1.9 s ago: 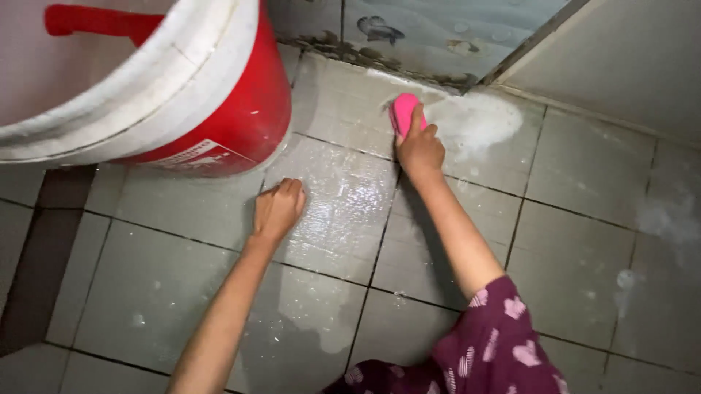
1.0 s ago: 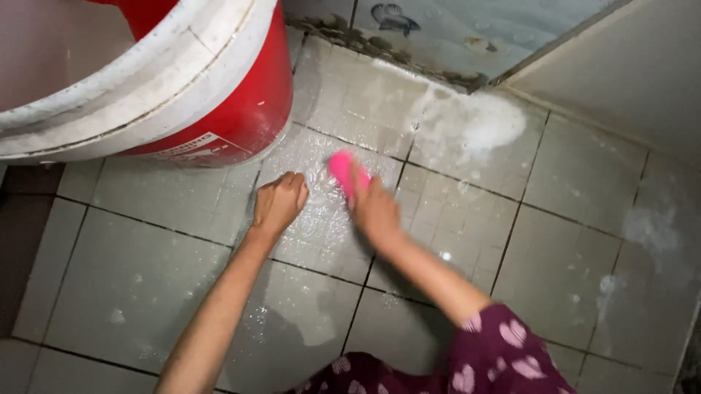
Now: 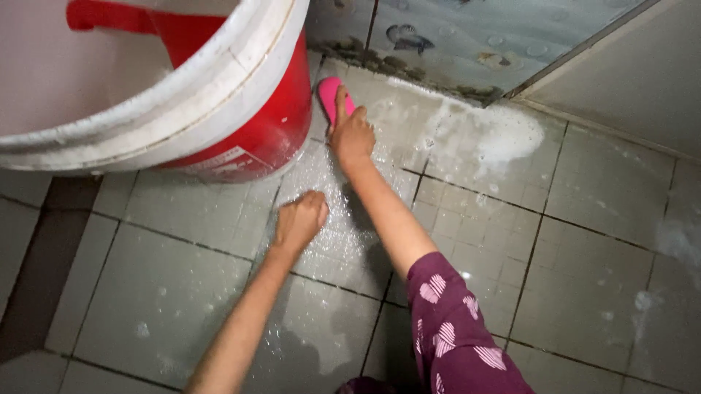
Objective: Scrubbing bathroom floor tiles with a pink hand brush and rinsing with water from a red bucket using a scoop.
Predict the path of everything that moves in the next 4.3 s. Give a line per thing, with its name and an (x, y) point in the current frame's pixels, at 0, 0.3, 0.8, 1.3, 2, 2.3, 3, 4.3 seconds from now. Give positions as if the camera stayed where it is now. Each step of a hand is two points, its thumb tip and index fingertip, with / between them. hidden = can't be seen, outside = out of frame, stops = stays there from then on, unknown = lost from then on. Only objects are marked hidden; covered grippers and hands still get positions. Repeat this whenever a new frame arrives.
pink hand scrub brush: (336, 102) (424, 100) (356, 199) (419, 127) (401, 181) (405, 234) (338, 78) (399, 126)
left hand: (322, 203)/(319, 207) (320, 213)/(316, 218) (322, 206)/(318, 211) (321, 197)/(318, 203) (352, 196)/(347, 198) (348, 190)/(344, 190) (338, 186)/(334, 188) (334, 177)/(331, 180)
right hand: (331, 127)/(343, 88) (410, 126)/(427, 111) (362, 217)/(359, 185) (411, 142)/(432, 113) (393, 194)/(399, 176) (420, 254)/(402, 228) (330, 88)/(330, 67) (384, 142)/(403, 121)

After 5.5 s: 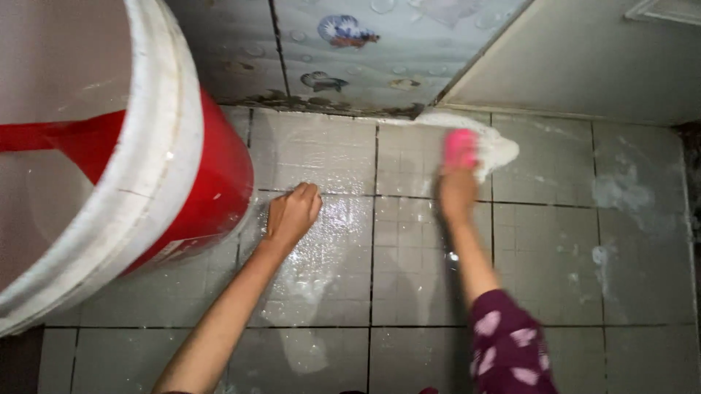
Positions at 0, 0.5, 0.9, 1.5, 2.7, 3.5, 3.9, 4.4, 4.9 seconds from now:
pink hand scrub brush: (461, 151) (417, 179) (378, 215) (502, 176) (480, 133) (492, 179) (297, 233) (346, 215) (388, 183)
left hand: (316, 196)/(314, 199) (315, 183)/(312, 189) (322, 189)/(318, 194) (312, 187)/(308, 196) (338, 189)/(336, 199) (306, 182)/(302, 192) (293, 176)/(290, 184) (301, 194)/(297, 199) (299, 191)/(295, 198)
right hand: (452, 170)/(469, 160) (413, 200)/(420, 196) (379, 239)/(382, 228) (486, 190)/(499, 186) (471, 150)/(489, 137) (477, 195)/(498, 171) (301, 250)/(289, 230) (347, 233)/(352, 214) (385, 200)/(388, 175)

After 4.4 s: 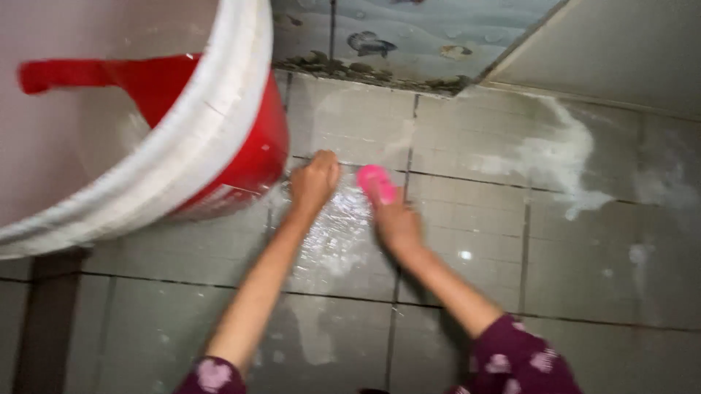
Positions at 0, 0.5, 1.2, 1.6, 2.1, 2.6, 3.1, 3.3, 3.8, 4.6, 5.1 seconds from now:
pink hand scrub brush: (378, 187) (423, 159) (361, 157) (327, 214) (279, 252) (278, 283) (325, 273) (459, 170) (407, 244) (433, 145) (498, 129)
left hand: (335, 162)/(330, 167) (334, 159)/(329, 165) (349, 135)/(341, 140) (330, 154)/(324, 159) (327, 170)/(326, 169) (323, 184)/(324, 179) (347, 188)/(343, 188) (353, 189)/(347, 191) (369, 183)/(361, 187) (381, 136)/(373, 149) (402, 154)/(394, 161)
right hand: (378, 205)/(384, 188) (418, 176)/(425, 150) (351, 173)/(354, 171) (346, 241)/(341, 226) (277, 265)/(285, 243) (302, 292)/(265, 284) (342, 288)/(330, 273) (450, 192)/(460, 171) (419, 271)/(426, 258) (430, 163)/(425, 157) (481, 154)/(483, 154)

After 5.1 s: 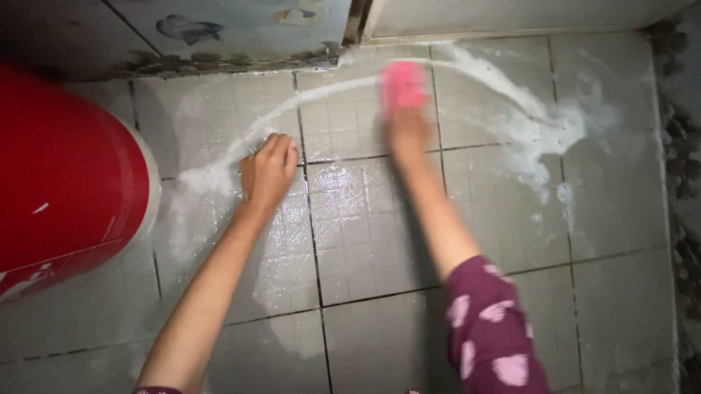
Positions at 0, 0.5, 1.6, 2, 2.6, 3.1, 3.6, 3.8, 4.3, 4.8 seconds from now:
pink hand scrub brush: (404, 89) (435, 70) (302, 234) (362, 175) (358, 257) (354, 163) (353, 165) (332, 231) (347, 208) (392, 172)
left hand: (294, 145)/(289, 155) (313, 143)/(306, 154) (297, 151)/(291, 154) (294, 172)/(290, 175) (280, 181)/(276, 183) (273, 196)/(270, 197) (264, 204)/(261, 207) (245, 202)/(243, 205) (249, 203)/(247, 204) (273, 193)/(271, 196)
right hand: (393, 120)/(397, 119) (429, 97)/(450, 81) (310, 257)/(291, 232) (362, 199)/(367, 169) (370, 278)/(354, 251) (360, 188)/(353, 149) (354, 191)/(354, 150) (339, 259)/(328, 216) (343, 232)/(352, 217) (387, 198)/(396, 156)

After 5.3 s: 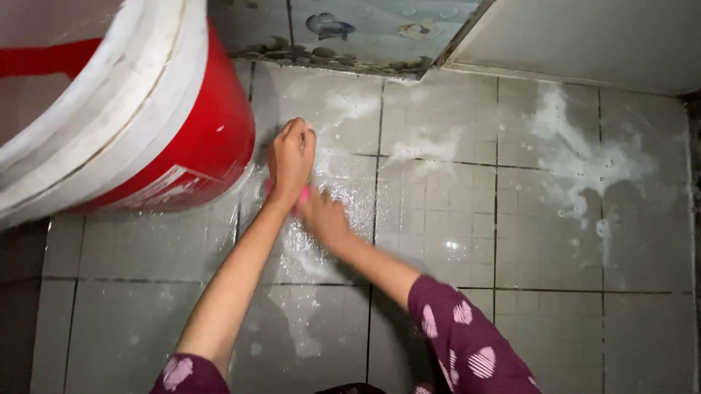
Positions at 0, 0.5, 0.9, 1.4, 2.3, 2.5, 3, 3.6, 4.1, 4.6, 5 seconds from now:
pink hand scrub brush: (291, 194) (516, 162) (319, 122) (509, 162) (422, 231) (453, 159) (439, 175) (390, 206) (387, 130) (263, 222) (260, 218)
left hand: (309, 127)/(304, 141) (327, 146)/(319, 160) (323, 133)/(318, 151) (326, 153)/(324, 169) (363, 164)/(353, 175) (371, 162)/(361, 173) (359, 165)/(354, 177) (329, 161)/(321, 172) (294, 156)/(286, 165) (293, 162)/(291, 161) (278, 181)/(276, 178)
right hand: (294, 205)/(294, 178) (500, 175)/(516, 176) (316, 137)/(330, 138) (493, 176)/(523, 165) (422, 253)/(421, 224) (446, 179)/(454, 146) (435, 198)/(438, 162) (389, 225)/(403, 204) (381, 146)/(389, 123) (265, 239)/(275, 217) (257, 220)/(268, 217)

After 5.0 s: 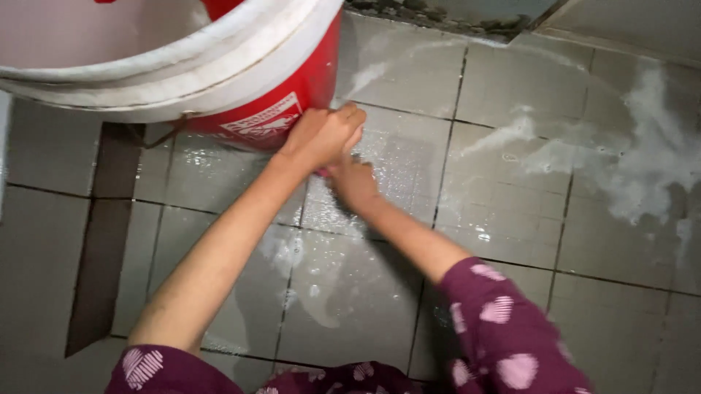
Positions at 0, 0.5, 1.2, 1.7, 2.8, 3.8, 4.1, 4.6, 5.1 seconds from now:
pink hand scrub brush: (326, 169) (348, 167) (220, 172) (265, 169) (366, 155) (359, 233) (543, 135) (410, 220) (559, 241)
left hand: (361, 127)/(358, 124) (248, 192)/(247, 190) (159, 150)/(157, 160) (205, 167)/(204, 170) (366, 121)/(360, 123) (375, 127)/(368, 129) (403, 134)/(396, 138) (454, 128)/(447, 130) (448, 126)/(440, 129)
right hand: (325, 169)/(333, 169) (359, 190)/(348, 162) (246, 198)/(220, 177) (277, 190)/(260, 167) (358, 166)/(355, 151) (368, 254)/(358, 238) (537, 144)/(554, 142) (413, 243)/(404, 225) (549, 254)/(569, 243)

